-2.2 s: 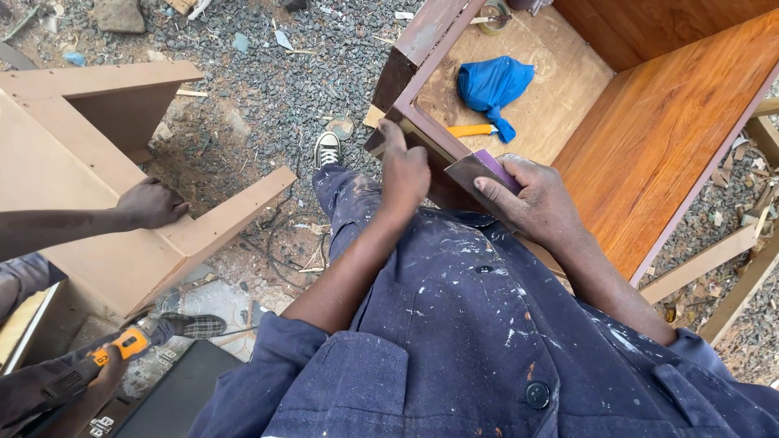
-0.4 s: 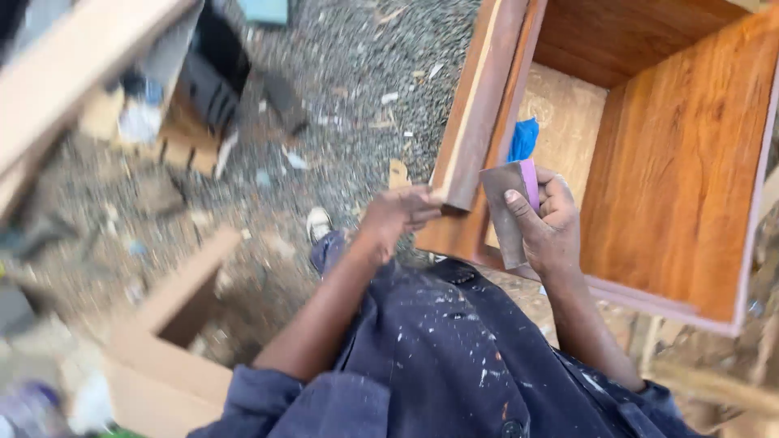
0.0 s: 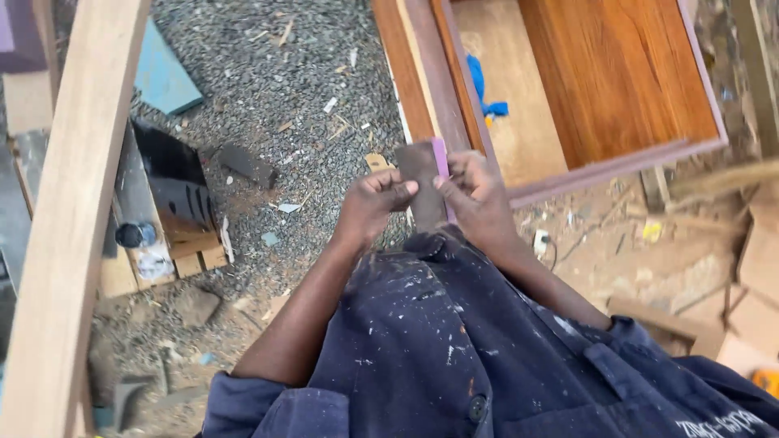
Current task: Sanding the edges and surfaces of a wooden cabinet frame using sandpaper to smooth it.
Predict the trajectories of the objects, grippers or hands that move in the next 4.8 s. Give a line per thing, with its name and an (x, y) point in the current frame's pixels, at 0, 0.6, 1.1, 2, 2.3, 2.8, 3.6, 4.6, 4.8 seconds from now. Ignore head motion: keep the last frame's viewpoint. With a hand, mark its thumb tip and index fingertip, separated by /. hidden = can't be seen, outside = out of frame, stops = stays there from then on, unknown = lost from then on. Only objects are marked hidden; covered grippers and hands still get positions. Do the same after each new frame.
purple-backed sandpaper sheet: (425, 179) (460, 140) (424, 64) (407, 228) (448, 193) (454, 191) (455, 185) stops
left hand: (421, 189)/(419, 186) (440, 137)/(441, 105) (401, 44)/(403, 41) (449, 164)/(511, 156) (443, 174)/(509, 168) (447, 174)/(486, 157) (449, 170)/(474, 166) stops
right hand: (442, 181)/(446, 174) (453, 133)/(457, 135) (406, 52)/(422, 51) (404, 218)/(413, 233) (441, 200)/(448, 198) (443, 191)/(458, 192) (440, 188)/(450, 182) (450, 185)/(469, 184) (458, 182)/(472, 183)

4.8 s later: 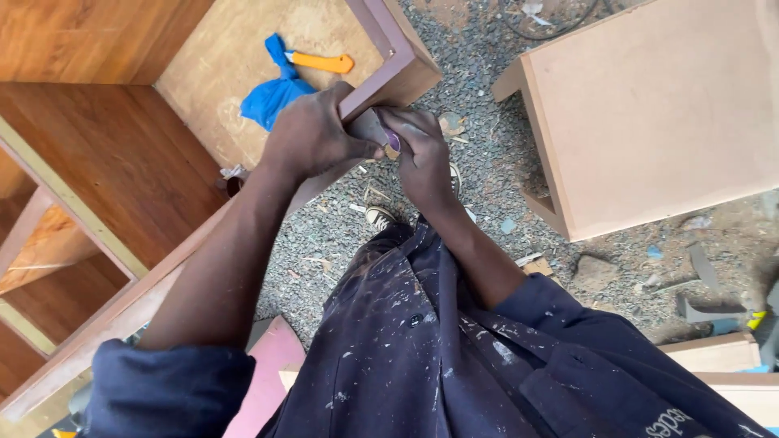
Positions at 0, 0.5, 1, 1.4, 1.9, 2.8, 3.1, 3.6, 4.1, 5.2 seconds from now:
purple-backed sandpaper sheet: (389, 134) (391, 138) (387, 133) (390, 142) (386, 136) (384, 124) (387, 143) (398, 136) (401, 126) (412, 118)
left hand: (384, 151)/(355, 106) (382, 146)/(358, 107) (384, 150)/(355, 104) (381, 150)/(356, 106) (382, 151)/(358, 108) (381, 148)/(357, 106) (384, 148)/(355, 108) (382, 153)/(358, 105) (386, 151)/(355, 107) (387, 147)/(356, 63)
right hand: (392, 132)/(385, 108) (397, 131)/(383, 111) (395, 134)/(384, 113) (399, 137)/(386, 112) (404, 138)/(389, 113) (399, 126)/(384, 108) (400, 138)/(389, 119) (406, 132)/(392, 116) (407, 134)/(395, 117) (412, 134)/(396, 116)

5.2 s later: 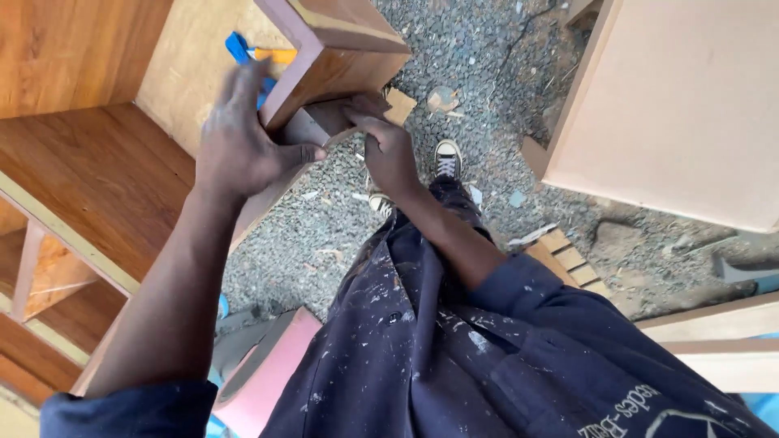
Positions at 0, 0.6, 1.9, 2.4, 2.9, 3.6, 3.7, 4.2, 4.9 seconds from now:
purple-backed sandpaper sheet: (369, 109) (434, 78) (436, 87) (409, 159) (374, 240) (356, 113) (358, 109) (369, 85) (381, 89)
left hand: (325, 150)/(268, 65) (361, 140)/(362, 139) (421, 124)/(412, 116) (410, 160)/(406, 151) (359, 244)/(374, 231) (349, 148)/(346, 133) (332, 133)/(344, 123) (340, 131)/(345, 111) (340, 129)/(348, 114)
right hand: (368, 128)/(348, 111) (383, 119)/(375, 96) (433, 100)/(437, 94) (413, 166)/(416, 161) (398, 230)/(410, 213) (371, 127)/(361, 105) (370, 120)/(356, 96) (385, 104)/(368, 87) (396, 104)/(378, 85)

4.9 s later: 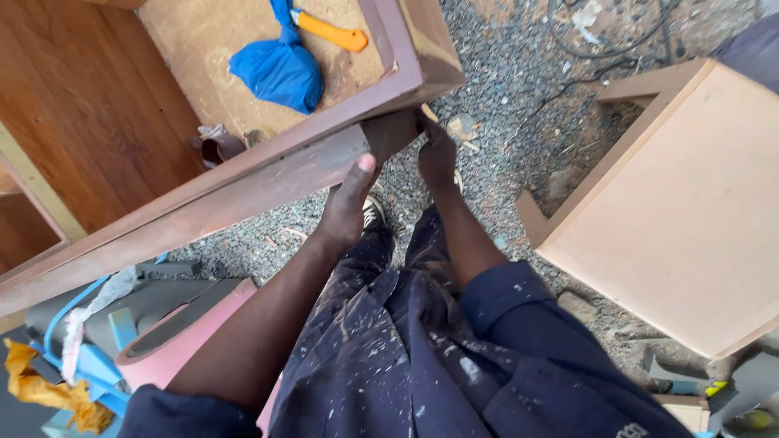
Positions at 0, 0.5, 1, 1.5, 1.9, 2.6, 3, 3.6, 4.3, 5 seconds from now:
purple-backed sandpaper sheet: (421, 120) (421, 119) (412, 119) (426, 114) (382, 164) (155, 257) (137, 290) outside outside outside
left hand: (372, 163)/(382, 141) (372, 163)/(376, 145) (354, 159)/(372, 140) (364, 163)/(376, 150) (347, 167)/(370, 140) (144, 331)/(153, 316) (92, 353)/(107, 338) (54, 311)/(22, 282) outside outside
right hand: (430, 140)/(417, 113) (425, 139)/(413, 109) (423, 142)/(406, 120) (432, 133)/(418, 110) (388, 193)/(356, 158) (168, 282)/(145, 264) (160, 307)/(130, 288) outside (14, 324)/(2, 301) outside

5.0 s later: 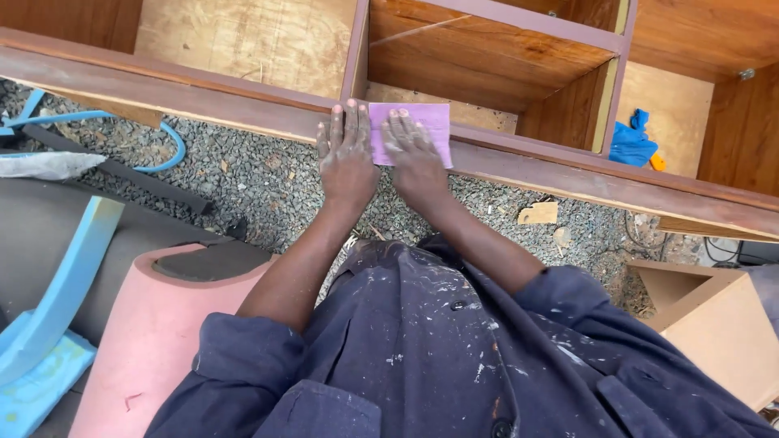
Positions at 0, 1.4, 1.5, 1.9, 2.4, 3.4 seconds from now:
purple-backed sandpaper sheet: (410, 134) (556, 161) (549, 161) (720, 186) (675, 187) (616, 173)
left hand: (364, 153)/(362, 108) (478, 177)/(495, 135) (499, 180)/(517, 141) (542, 146)/(529, 135) (582, 144)/(568, 147) (571, 144)/(553, 145)
right hand: (402, 159)/(383, 136) (542, 178)/(539, 164) (539, 178)/(528, 162) (686, 202)/(692, 176) (668, 215)/(659, 181) (610, 197)/(591, 176)

